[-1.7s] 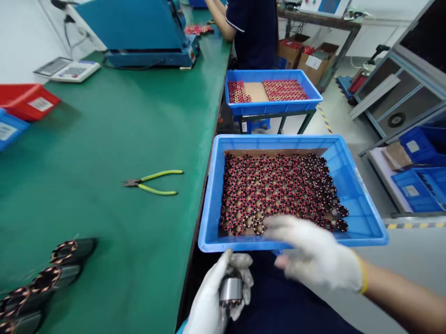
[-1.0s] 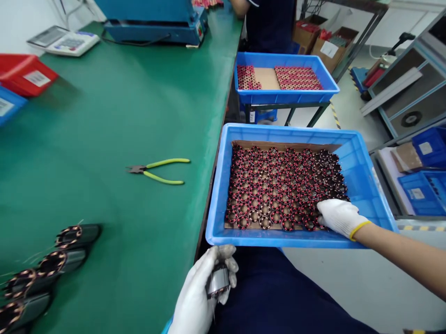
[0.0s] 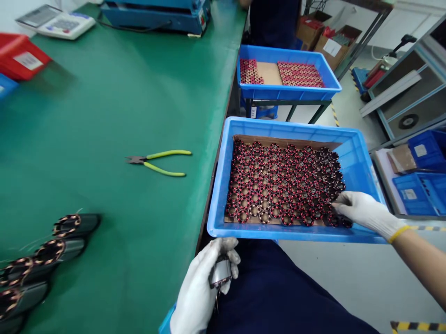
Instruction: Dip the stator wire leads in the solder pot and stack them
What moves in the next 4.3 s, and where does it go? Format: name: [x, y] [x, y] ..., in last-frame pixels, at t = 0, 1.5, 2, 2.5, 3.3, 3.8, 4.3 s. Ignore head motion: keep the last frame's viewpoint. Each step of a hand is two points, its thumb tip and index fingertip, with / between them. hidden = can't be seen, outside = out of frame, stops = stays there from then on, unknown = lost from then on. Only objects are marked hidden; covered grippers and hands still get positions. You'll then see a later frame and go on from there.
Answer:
steel stator with copper windings: [220, 273] [221, 276] [222, 277] [222, 277] [222, 278] [223, 268] [238, 270]
left hand: [220, 238]/[236, 243] [224, 240]/[238, 245] [227, 242]/[241, 247] [227, 241]/[241, 249] [226, 240]/[238, 245] [222, 239]/[237, 242] [237, 251]/[242, 241]

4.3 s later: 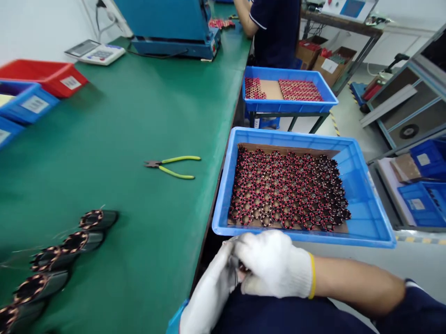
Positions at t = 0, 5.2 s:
left hand: [240, 249]/[245, 241] [254, 212]/[256, 211]
right hand: [241, 276]/[241, 246] [324, 166]/[326, 154]

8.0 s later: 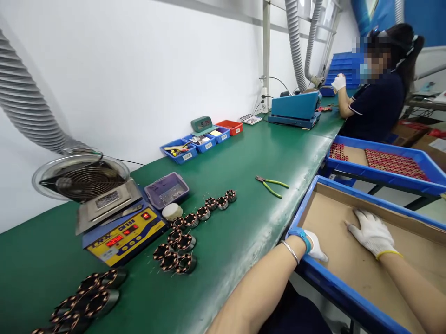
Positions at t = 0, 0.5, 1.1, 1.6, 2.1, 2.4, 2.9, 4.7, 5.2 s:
brown cardboard sheet: [362, 255] [374, 265] hidden hidden hidden hidden hidden [350, 252] [350, 252]
bunch of copper-wound stators: [209, 208] [209, 208] [209, 208] [209, 208] [210, 206] [208, 207] [209, 205] [314, 206] [314, 204]
right hand: [352, 221]/[358, 211] [399, 233]/[401, 230] [249, 220]/[245, 200] [221, 203]/[220, 190] [210, 203]/[218, 194] [201, 210]/[212, 196] [204, 210]/[209, 199] [311, 203]/[317, 204] [310, 203]/[317, 204]

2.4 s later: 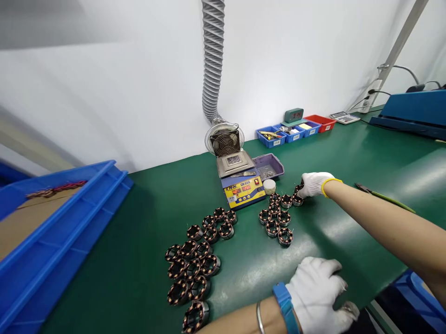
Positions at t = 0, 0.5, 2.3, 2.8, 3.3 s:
bunch of copper-wound stators: [298, 196] [300, 194] outside outside hidden
right hand: [298, 196]/[306, 187] [300, 198]/[302, 189] outside outside [323, 213]/[317, 192]

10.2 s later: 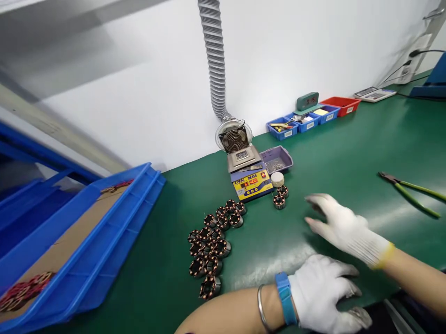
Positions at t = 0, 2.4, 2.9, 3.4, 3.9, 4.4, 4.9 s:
pair of copper-wound stators: [280, 197] outside hidden hidden hidden hidden hidden
steel stator with copper windings: [210, 288] [210, 288] [210, 288] [211, 283] [227, 297] [252, 265] [255, 266]
left hand: outside/[360, 299] [359, 293]/[366, 283] outside/[338, 314] [222, 299]/[207, 286] [222, 315]/[226, 275] [263, 272]/[248, 264] [262, 269]/[250, 264]
right hand: [312, 219]/[310, 201] outside unknown

